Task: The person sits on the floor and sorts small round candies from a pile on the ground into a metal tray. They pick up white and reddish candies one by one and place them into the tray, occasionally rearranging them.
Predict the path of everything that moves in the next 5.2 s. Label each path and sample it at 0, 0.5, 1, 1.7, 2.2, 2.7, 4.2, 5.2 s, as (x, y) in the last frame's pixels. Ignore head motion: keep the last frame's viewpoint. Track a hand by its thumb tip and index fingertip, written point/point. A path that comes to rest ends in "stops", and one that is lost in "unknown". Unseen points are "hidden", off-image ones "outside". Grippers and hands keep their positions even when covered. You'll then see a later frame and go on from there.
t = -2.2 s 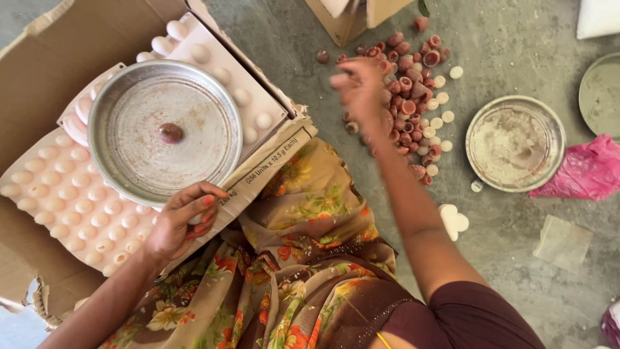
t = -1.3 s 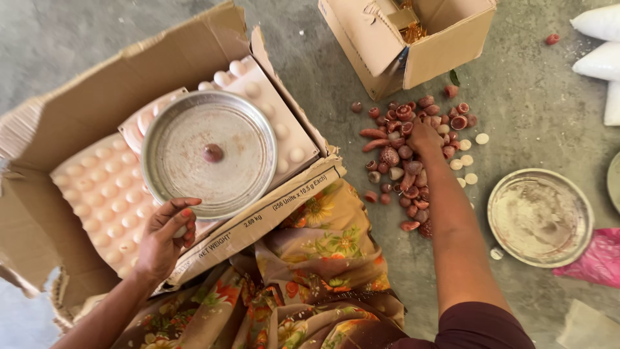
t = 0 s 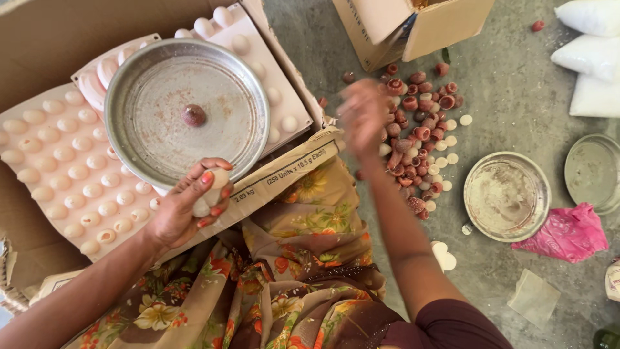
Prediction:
handful of white candies: (209, 192) (129, 210) (114, 216) (88, 217) (113, 211) (156, 215) (145, 203) (139, 203)
left hand: (210, 175)/(228, 169) (118, 194)/(136, 179) (101, 200)/(117, 189) (75, 200)/(90, 196) (89, 190)/(117, 187) (143, 198)/(165, 192) (116, 186)/(149, 190) (111, 187)/(144, 189)
right hand: (348, 115)/(357, 100) (395, 94)/(406, 74) (449, 88)/(450, 90) (473, 109)/(466, 106) (434, 98)/(438, 97) (296, 162)/(281, 151) (410, 139)/(416, 136) (441, 208)/(446, 205)

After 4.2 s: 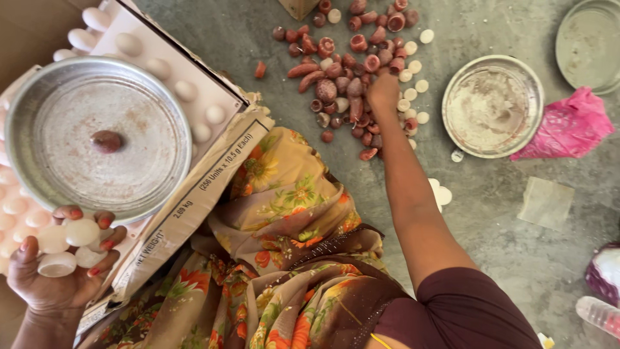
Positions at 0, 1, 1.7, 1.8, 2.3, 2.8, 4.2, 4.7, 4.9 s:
handful of white candies: (70, 246) (70, 245) (31, 258) (14, 258) outside (6, 220) (4, 217) outside (3, 216)
round white candy: hidden hidden hidden hidden (27, 107) (45, 95) (52, 112) stops
left hand: (22, 243)/(70, 231) (26, 240)/(72, 227) outside/(29, 228) outside/(10, 230) outside outside outside outside outside
right hand: (370, 76)/(376, 71) (419, 144)/(425, 139) (371, 118)/(347, 101) (298, 106)/(271, 94) (59, 101)/(49, 91) (79, 92)/(62, 82) (112, 114)/(93, 95) (100, 117)/(73, 91) (91, 140)/(23, 93)

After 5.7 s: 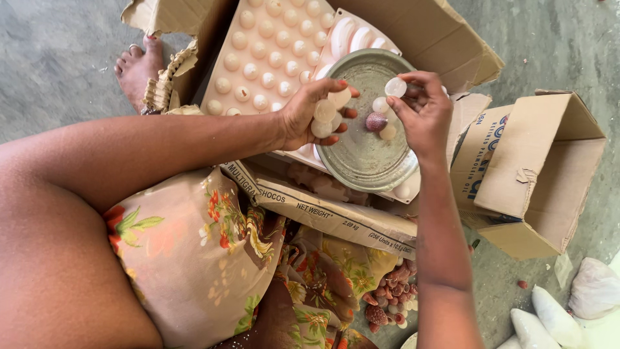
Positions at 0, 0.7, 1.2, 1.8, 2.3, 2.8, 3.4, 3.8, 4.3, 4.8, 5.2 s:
handful of white candies: (328, 112) (326, 115) (331, 128) (330, 127) (329, 127) (325, 128) (326, 121) (324, 127) (323, 144) (319, 112) (318, 112)
round white candy: (381, 105) (381, 105) (381, 105) (381, 105) (381, 105) (366, 111) (362, 102) stops
round white candy: hidden hidden hidden (426, 105) (400, 115) (395, 113) (387, 109) stops
round white candy: (395, 88) (377, 99) stops
round white candy: hidden hidden (428, 93) (399, 97) stops
round white candy: hidden hidden hidden hidden hidden hidden hidden hidden (347, 131) (360, 123) (363, 121)
left hand: (342, 84)/(355, 95) (344, 90)/(352, 97) (356, 106)/(361, 111) (353, 102)/(360, 107) (353, 101)/(360, 106) (348, 103)/(354, 108) (347, 97)/(356, 101) (346, 101)/(358, 110) (349, 129)/(351, 138) (334, 86)/(343, 84) (333, 86)/(344, 85)
right hand: (383, 101)/(392, 80) (371, 106)/(371, 86) (414, 103)/(427, 82) (410, 110)/(415, 99) (396, 122)/(403, 107) (356, 129)/(361, 105) (393, 144)/(392, 91) (384, 141)/(393, 97) (347, 141)/(352, 117) (354, 131)/(371, 118) (359, 132)/(371, 119)

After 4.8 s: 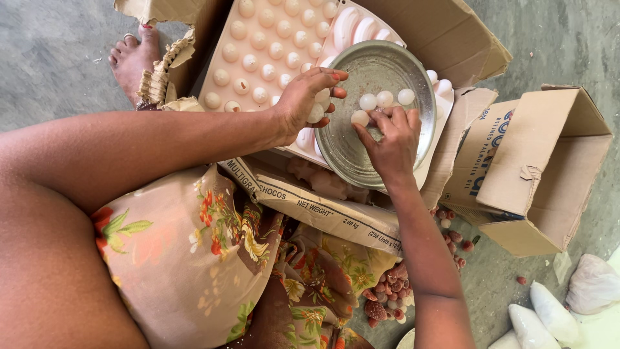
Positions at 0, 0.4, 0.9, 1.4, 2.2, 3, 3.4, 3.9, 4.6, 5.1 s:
handful of white candies: (318, 106) (317, 106) (331, 135) (327, 136) (326, 121) (332, 132) hidden hidden hidden hidden
round white candy: (406, 96) (406, 96) (406, 96) (406, 96) (406, 96) (406, 96) (406, 96) (406, 96) (406, 96) (415, 131)
round white candy: (360, 118) (363, 117) (359, 116) (354, 115) (354, 115) (354, 115) (354, 115) (350, 119) (345, 124) (333, 125)
round white candy: hidden hidden hidden hidden hidden hidden (386, 142) (367, 135) (361, 143) (361, 143)
left hand: (334, 79)/(344, 77) (333, 79)/(345, 78) (355, 94)/(358, 122) (348, 97)/(353, 122) (333, 97)/(338, 112) (338, 109)/(360, 118) (339, 136)/(345, 129) (338, 151)/(349, 121) (336, 142)/(362, 91) (320, 147)/(360, 86)
right hand: (354, 126)/(371, 113) (358, 128)/(371, 114) (342, 140)/(346, 119) (375, 132)/(377, 120) (363, 145)/(375, 130) (341, 150)/(355, 132) (374, 147)/(387, 133) (363, 144)/(374, 135) (403, 117)/(396, 96) (385, 118)/(394, 101)

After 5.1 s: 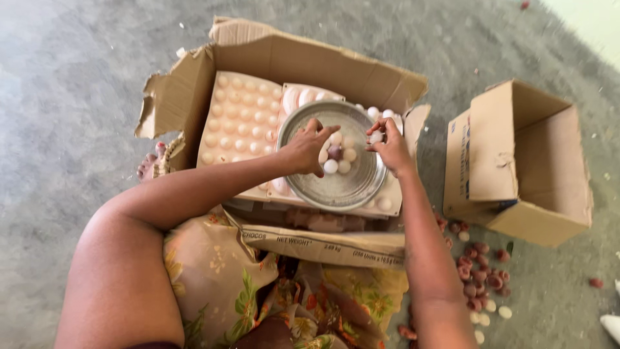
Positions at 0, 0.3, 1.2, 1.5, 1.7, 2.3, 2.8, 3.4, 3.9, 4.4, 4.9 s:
round white candy: (376, 138) (363, 148) (341, 139) (349, 145) (352, 143) (351, 144) (383, 146) (383, 179) (383, 206) (346, 183) (391, 226)
round white candy: (323, 155) (319, 147) hidden hidden hidden hidden hidden (312, 123) stops
round white candy: (330, 167) (330, 167) (327, 142) (328, 144) (331, 143) (333, 145) (321, 139) stops
round white candy: (344, 166) (344, 166) (343, 143) (346, 145) (346, 144) (344, 145) (332, 148) stops
left hand: (320, 177)/(337, 124) (322, 172)/(330, 115) (330, 151)/(342, 107) (327, 155)/(344, 106) (331, 154)/(346, 108) (330, 154)/(344, 109) (328, 135)/(328, 104) (360, 190)/(388, 167) (368, 165)/(371, 189) (343, 164)/(337, 179) (367, 230)/(383, 222)
right hand: (368, 145)/(371, 131) (346, 166)/(351, 124) (336, 155)/(356, 107) (347, 158)/(360, 112) (348, 155)/(358, 115) (345, 156)/(357, 116) (384, 153)/(388, 125) (363, 194)/(355, 174) (363, 207)/(367, 196) (404, 214)/(416, 205) (400, 244)/(377, 228)

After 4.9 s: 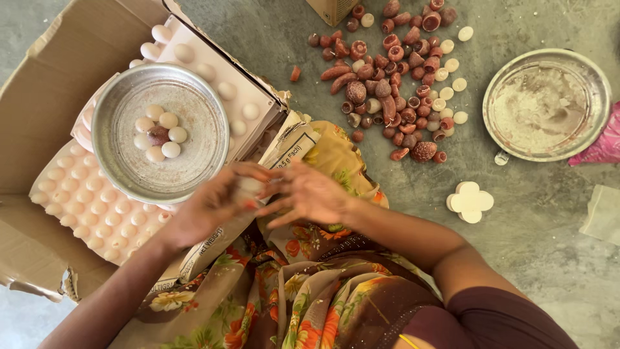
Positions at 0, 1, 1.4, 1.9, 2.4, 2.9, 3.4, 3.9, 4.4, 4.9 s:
handful of dark red candies: hidden hidden hidden hidden (169, 215) (141, 220) (150, 213) (170, 210) (89, 215) (88, 213)
round dark red candy: (314, 40) (314, 40) (314, 40) (314, 40) (309, 34) (303, 28) (295, 19) (196, 103) (84, 198) (87, 192)
left hand: (247, 204)/(256, 175) (182, 184)/(192, 167) (183, 183)/(194, 167) (170, 176)/(191, 160) (158, 174)/(191, 179) (123, 188)/(152, 176) (113, 172)/(157, 148) (140, 187)/(184, 182) (50, 204)/(84, 199) (47, 200)/(84, 183)
right hand: (299, 166)/(268, 175) (347, 108)/(349, 97) (348, 110)/(343, 103) (338, 98)/(329, 85) (279, 44)/(278, 22) (335, 34)/(329, 24) (294, 35)/(287, 14) (240, 136)/(234, 135) (365, 14)/outside (374, 35)/(380, 26)

